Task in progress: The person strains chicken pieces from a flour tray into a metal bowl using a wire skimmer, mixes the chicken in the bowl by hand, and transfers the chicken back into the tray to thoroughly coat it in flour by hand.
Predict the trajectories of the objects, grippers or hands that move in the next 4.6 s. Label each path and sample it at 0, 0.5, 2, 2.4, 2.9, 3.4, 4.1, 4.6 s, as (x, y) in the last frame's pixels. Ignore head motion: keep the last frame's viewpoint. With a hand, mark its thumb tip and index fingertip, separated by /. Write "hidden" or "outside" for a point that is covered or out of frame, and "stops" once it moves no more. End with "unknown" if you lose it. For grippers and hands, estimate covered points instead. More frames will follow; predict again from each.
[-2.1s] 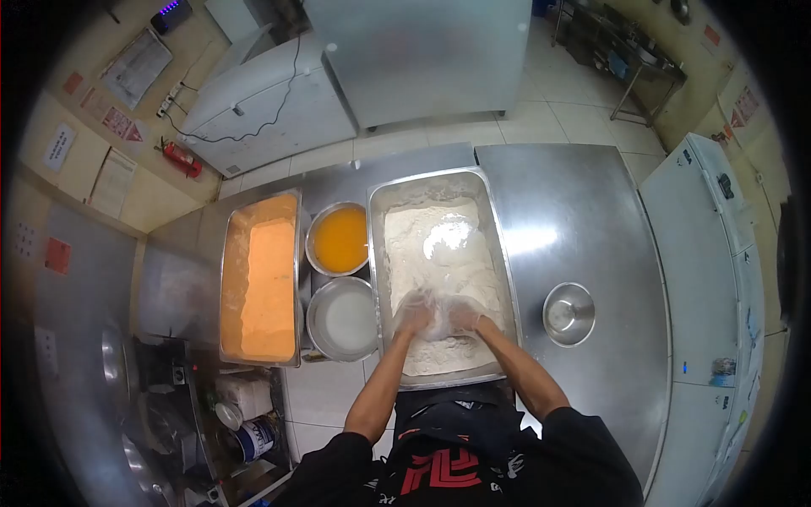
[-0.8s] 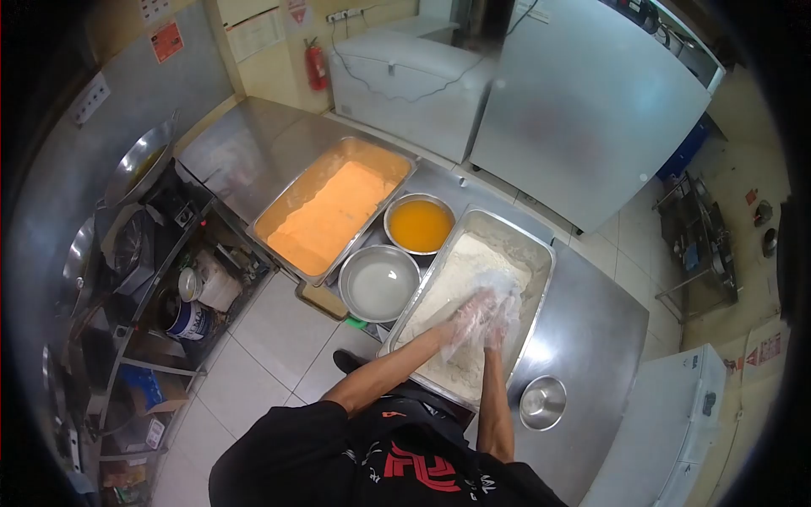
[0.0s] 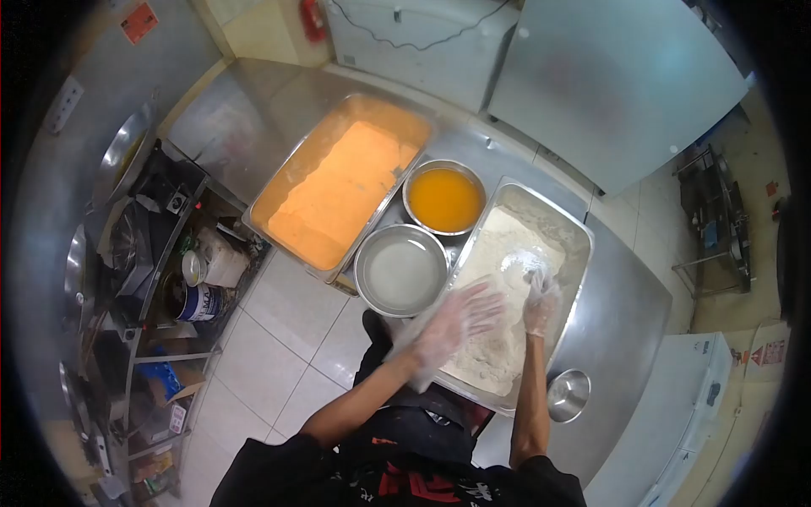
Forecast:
left hand: (452, 294)/(485, 284) (298, 295)/(329, 302) (277, 306)/(303, 317) (260, 360)/(287, 365) (218, 421)/(240, 415) (177, 428)/(190, 417) (83, 375)/(83, 371) (64, 342)/(68, 336)
right hand: (529, 282)/(541, 269) (428, 196)/(430, 179) (415, 192)/(422, 188) (383, 215)/(392, 202) (234, 328)/(234, 317) (175, 391)/(176, 382) (215, 345)/(220, 342) (79, 331)/(70, 319)

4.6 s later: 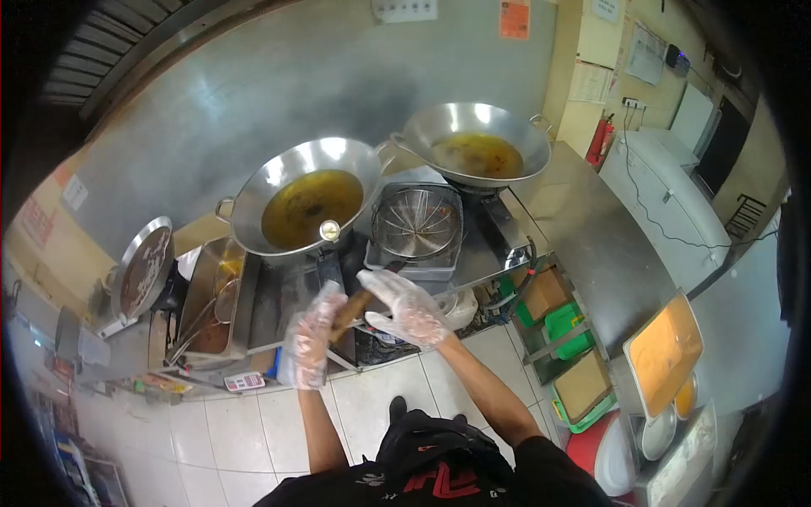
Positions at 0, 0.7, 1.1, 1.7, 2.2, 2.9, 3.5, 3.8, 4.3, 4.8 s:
large wire skimmer with wooden handle: (395, 264) (405, 266) (412, 234) (390, 239) (392, 210) (640, 409) hidden hidden hidden hidden
small mesh skimmer with wooden handle: (378, 281) (379, 282) (374, 288) (364, 291) (364, 294) (391, 301) hidden hidden hidden hidden
left hand: (331, 306)/(338, 296) (330, 282)/(363, 295) (362, 306)/(358, 317) (358, 312)/(356, 320) (363, 318)/(364, 325) (468, 372)/(487, 376) (664, 485)/(659, 490) (690, 476)/(688, 476) (677, 470)/(681, 460) (667, 472)/(671, 457)
right hand: (381, 314)/(376, 280) (350, 241)/(353, 236) (369, 152)/(380, 159) (322, 259)/(323, 247) (343, 232)/(347, 224) unknown

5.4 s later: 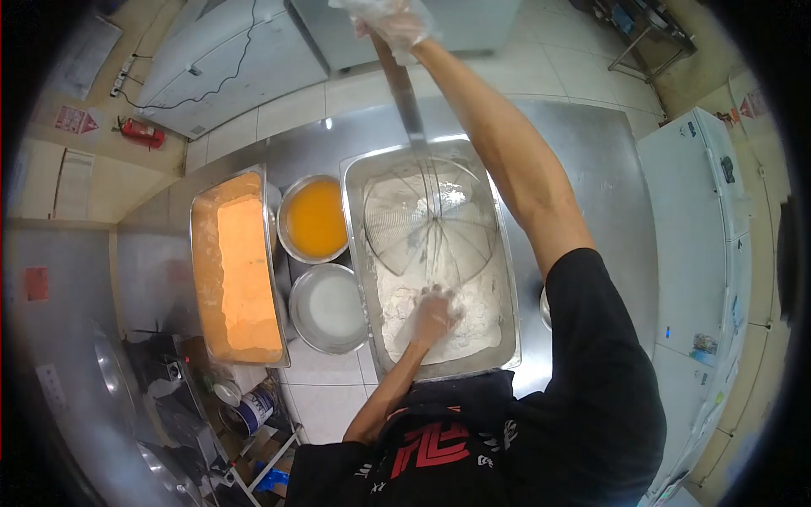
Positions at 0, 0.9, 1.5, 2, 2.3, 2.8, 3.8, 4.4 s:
large wire skimmer with wooden handle: (418, 142) (450, 173) stops
left hand: (464, 313)/(451, 293) (437, 320)/(405, 310) (415, 306)/(409, 296) (402, 282)/(404, 268) (412, 311)/(395, 302) (425, 337)/(413, 323) (411, 285)/(414, 263) (410, 328)/(406, 322)
right hand: outside/(351, 1) (452, 321)/(459, 311) (421, 322)/(446, 307) (437, 287)/(450, 271) (455, 321)/(469, 306) (455, 334)/(457, 320) (467, 273)/(456, 267) (431, 329)/(438, 316)

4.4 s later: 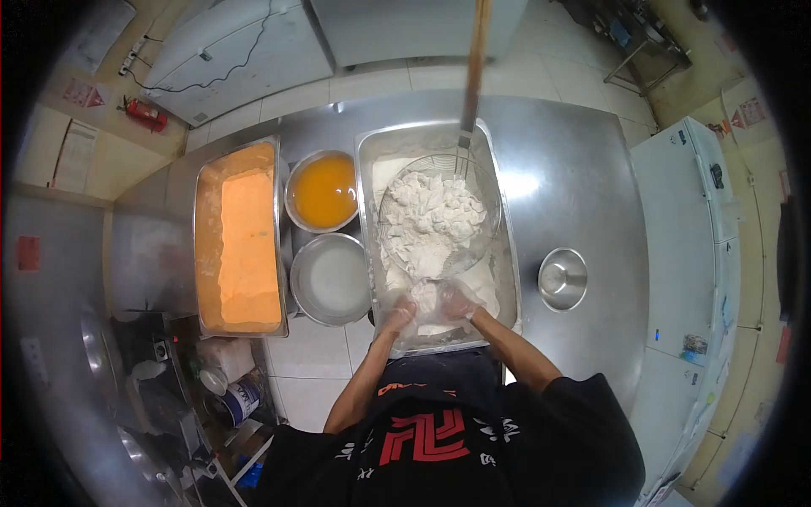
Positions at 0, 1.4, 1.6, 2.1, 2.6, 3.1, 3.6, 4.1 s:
left hand: (411, 301)/(408, 296) (411, 245)/(400, 231) (402, 258)/(395, 246) (425, 309)/(422, 297) (423, 281)/(413, 282) (406, 294)/(400, 288) (426, 312)/(412, 297) unknown
right hand: (432, 302)/(440, 290) (436, 263)/(439, 238) (424, 272)/(429, 255) (465, 281)/(469, 268) (448, 299)/(453, 297) (439, 308)/(436, 290) (461, 307)/(467, 285) (440, 296)/(462, 270)

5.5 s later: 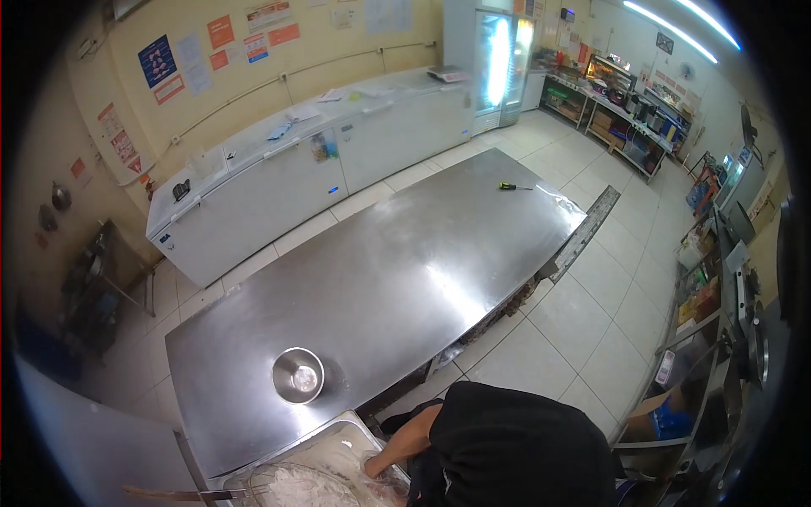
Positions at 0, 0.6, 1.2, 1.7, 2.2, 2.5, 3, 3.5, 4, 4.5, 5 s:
right hand: (359, 488)/(335, 476) (360, 485)/(337, 475) (374, 496)/(351, 494) (309, 495)/(284, 499) (383, 466)/(374, 466) (376, 459)/(371, 458) (303, 488)/(297, 494) (287, 480)/(276, 487) outside outside outside

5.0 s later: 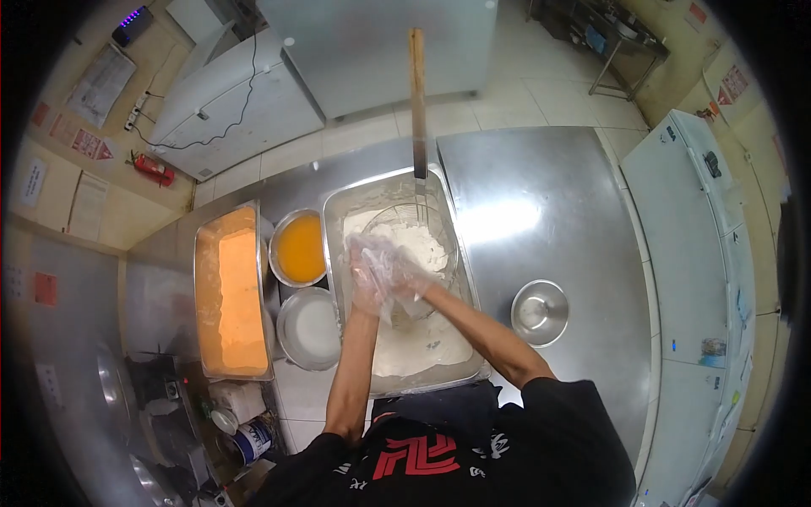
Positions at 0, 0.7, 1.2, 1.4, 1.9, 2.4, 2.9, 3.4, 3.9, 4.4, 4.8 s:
large wire skimmer with wooden handle: (421, 186) (426, 185) (451, 350) (435, 401) (416, 445) (389, 438) (376, 415) (373, 422) (371, 403) (374, 383) (365, 395)
left hand: (350, 245)/(378, 231) (333, 333)/(355, 314) (323, 372)/(349, 359) (321, 381)/(347, 371) (337, 403)/(329, 385) (357, 401)/(374, 398) (366, 397)/(390, 393) (379, 388)/(398, 390) (370, 349)/(392, 346) (371, 352)/(393, 354) (369, 359)/(381, 350)
right hand: (378, 243)/(375, 236) (428, 128)/(435, 122) (490, 381)/(508, 392) (455, 444)/(461, 450) (426, 491)/(424, 489) (397, 482)/(395, 474) (387, 454)/(384, 455) (377, 464)/(376, 463) (380, 450)/(378, 447) (377, 423)/(377, 422) (369, 427)/(370, 434)

